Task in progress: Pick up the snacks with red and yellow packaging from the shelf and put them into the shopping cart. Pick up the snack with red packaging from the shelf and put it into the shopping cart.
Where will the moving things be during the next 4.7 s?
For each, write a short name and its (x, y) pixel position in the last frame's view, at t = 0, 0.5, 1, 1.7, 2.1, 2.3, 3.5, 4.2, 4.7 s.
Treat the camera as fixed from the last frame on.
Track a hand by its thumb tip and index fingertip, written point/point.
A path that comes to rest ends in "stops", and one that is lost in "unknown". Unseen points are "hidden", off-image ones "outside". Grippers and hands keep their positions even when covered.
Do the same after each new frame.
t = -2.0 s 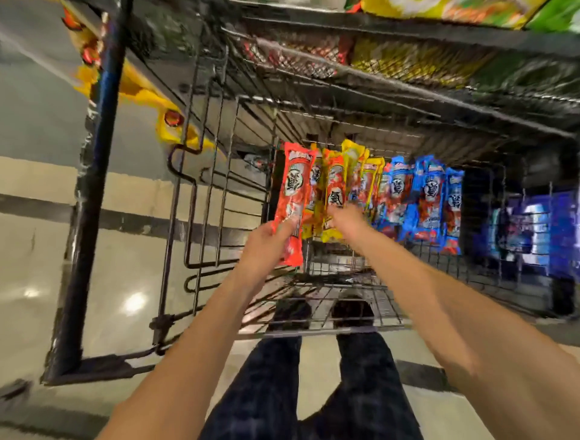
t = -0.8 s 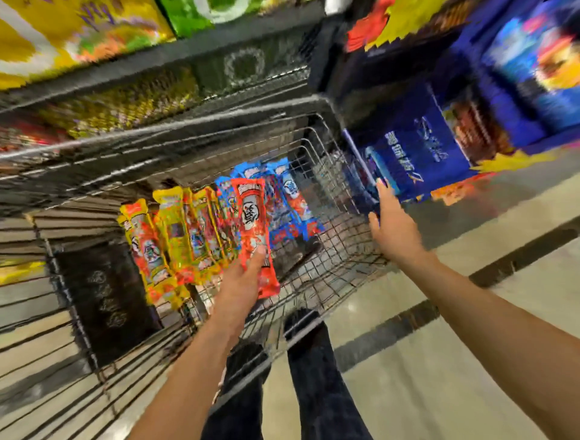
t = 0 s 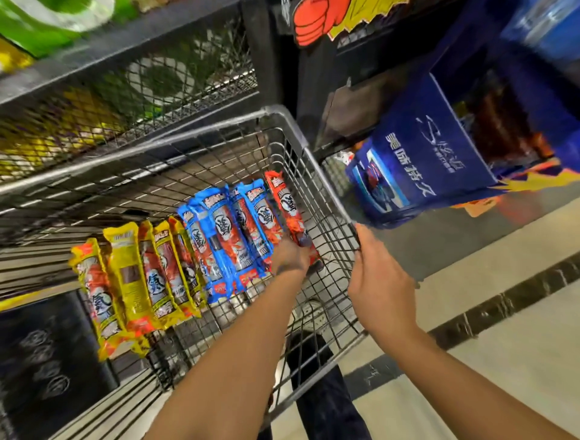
left hand: (306, 237)/(298, 237) (266, 274)/(272, 279) outside outside outside outside unknown
right hand: (358, 255)/(357, 224) (356, 255)/(363, 235) outside outside outside outside unknown

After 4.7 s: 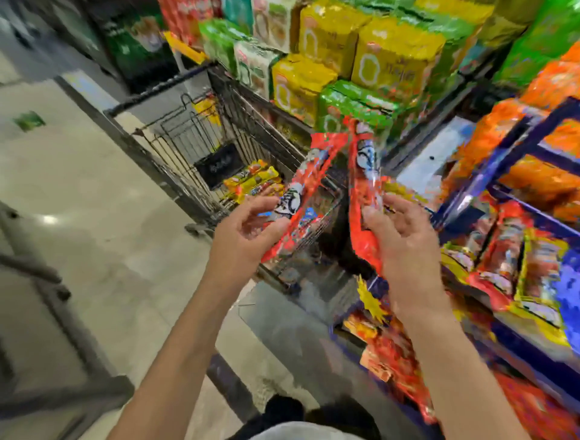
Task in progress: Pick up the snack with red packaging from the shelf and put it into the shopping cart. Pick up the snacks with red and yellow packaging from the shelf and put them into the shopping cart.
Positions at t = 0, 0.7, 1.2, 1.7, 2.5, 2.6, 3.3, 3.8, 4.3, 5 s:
red snack packet: (301, 192) (230, 206) (267, 188) (293, 213) (298, 224) stops
red snack packet: (365, 192) (267, 225) (288, 205) (302, 220) (309, 227) (309, 227) (302, 232) stops
left hand: (287, 221)/(282, 202) (220, 208)/(218, 207) (260, 187)/(259, 186) (285, 217)/(285, 215) (288, 229)/(298, 223) (288, 229)/(297, 223) (272, 188)/(274, 189) (253, 223)/(249, 221) (289, 333)/(288, 340) (381, 321)/(386, 329)
right hand: (364, 209)/(374, 197) (261, 213)/(260, 227) (277, 195)/(289, 205) (295, 223)/(308, 218) (288, 230)/(302, 227) (289, 229)/(302, 227) (289, 224)/(290, 224) (225, 315)/(224, 309) outside (413, 424)/(410, 418)

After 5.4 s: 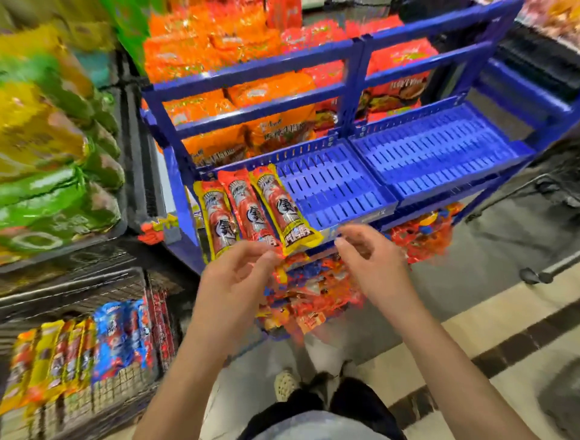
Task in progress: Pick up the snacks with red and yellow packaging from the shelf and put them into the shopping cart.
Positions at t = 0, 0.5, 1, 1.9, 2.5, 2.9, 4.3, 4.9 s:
red snack packet: (253, 216) (245, 215) (248, 208) (34, 300) outside outside outside outside
yellow snack packet: (284, 209) (278, 206) (295, 194) (189, 202) outside outside (2, 384) outside
left hand: (271, 252)/(277, 254) (256, 224)/(240, 235) (272, 223)/(243, 214) (78, 350)/(14, 349) outside outside outside outside
right hand: (337, 240)/(336, 234) (284, 229)/(297, 204) (315, 208)/(320, 195) (236, 258)/(190, 206) outside outside outside/(8, 381) (19, 383)/(33, 366)

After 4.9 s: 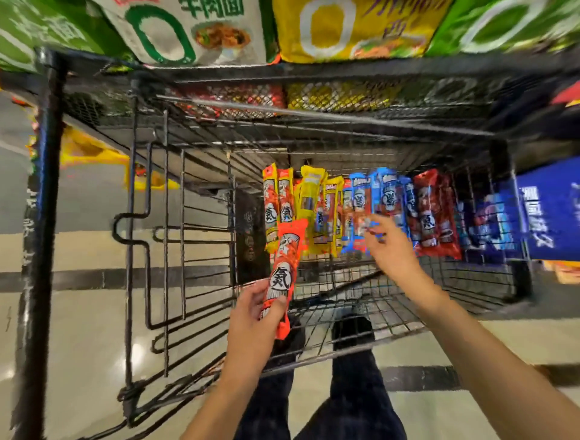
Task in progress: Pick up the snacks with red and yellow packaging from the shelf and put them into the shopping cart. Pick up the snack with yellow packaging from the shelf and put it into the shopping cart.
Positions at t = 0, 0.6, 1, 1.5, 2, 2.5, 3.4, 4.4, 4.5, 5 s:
red snack packet: (283, 275) (418, 242) (449, 214) stops
left hand: (283, 296)/(275, 283) (432, 255)/(421, 242) (474, 230)/(458, 213) (469, 233)/(454, 212) (480, 227)/(489, 226) (465, 297)/(458, 303) outside outside outside outside
right hand: (364, 233)/(368, 217) (520, 273)/(529, 236) (520, 272)/(529, 235) (519, 272)/(528, 238) (518, 269)/(528, 239) (571, 397)/(567, 393) outside outside outside outside

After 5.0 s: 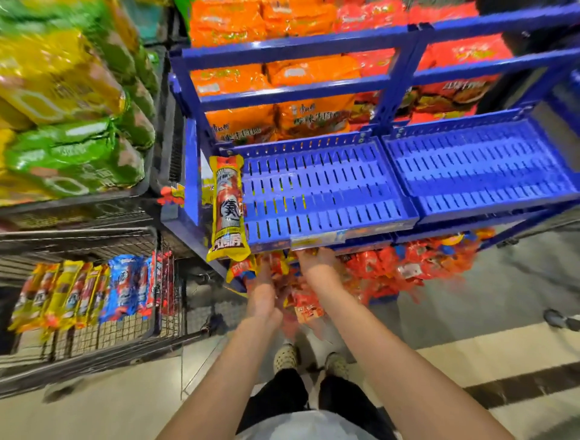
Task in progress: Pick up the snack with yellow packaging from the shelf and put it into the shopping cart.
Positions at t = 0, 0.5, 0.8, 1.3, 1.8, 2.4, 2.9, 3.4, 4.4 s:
yellow snack packet with dark patch: (269, 263) (287, 269) (299, 276) (314, 304) (225, 432) outside outside outside (14, 291)
yellow snack packet: hidden (341, 258) (343, 268) (353, 299) (269, 366) outside (55, 388) outside (55, 288)
left hand: (271, 255)/(274, 263) (287, 260)/(290, 269) (301, 271)/(302, 273) (316, 336)/(308, 335) outside outside outside outside (10, 304)/(12, 308)
right hand: (293, 242)/(303, 253) (337, 253)/(348, 258) (342, 279)/(348, 265) (348, 332)/(352, 322) (283, 403)/(282, 389) outside (51, 420)/(52, 413) outside (34, 302)/(61, 290)

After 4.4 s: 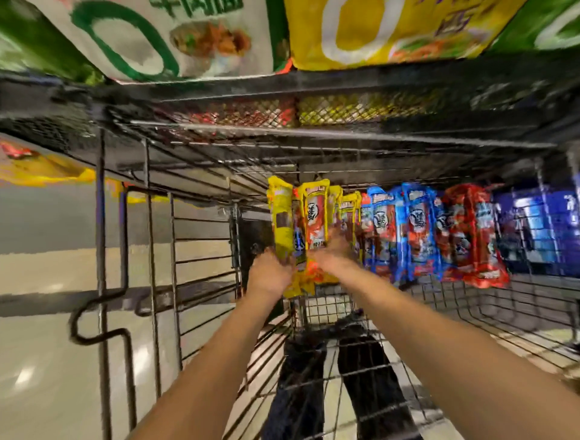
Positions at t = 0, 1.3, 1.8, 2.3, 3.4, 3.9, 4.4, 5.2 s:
left hand: (292, 254)/(283, 257) (323, 344)/(328, 353) outside outside unknown
right hand: (311, 251)/(331, 232) outside outside outside outside outside outside outside

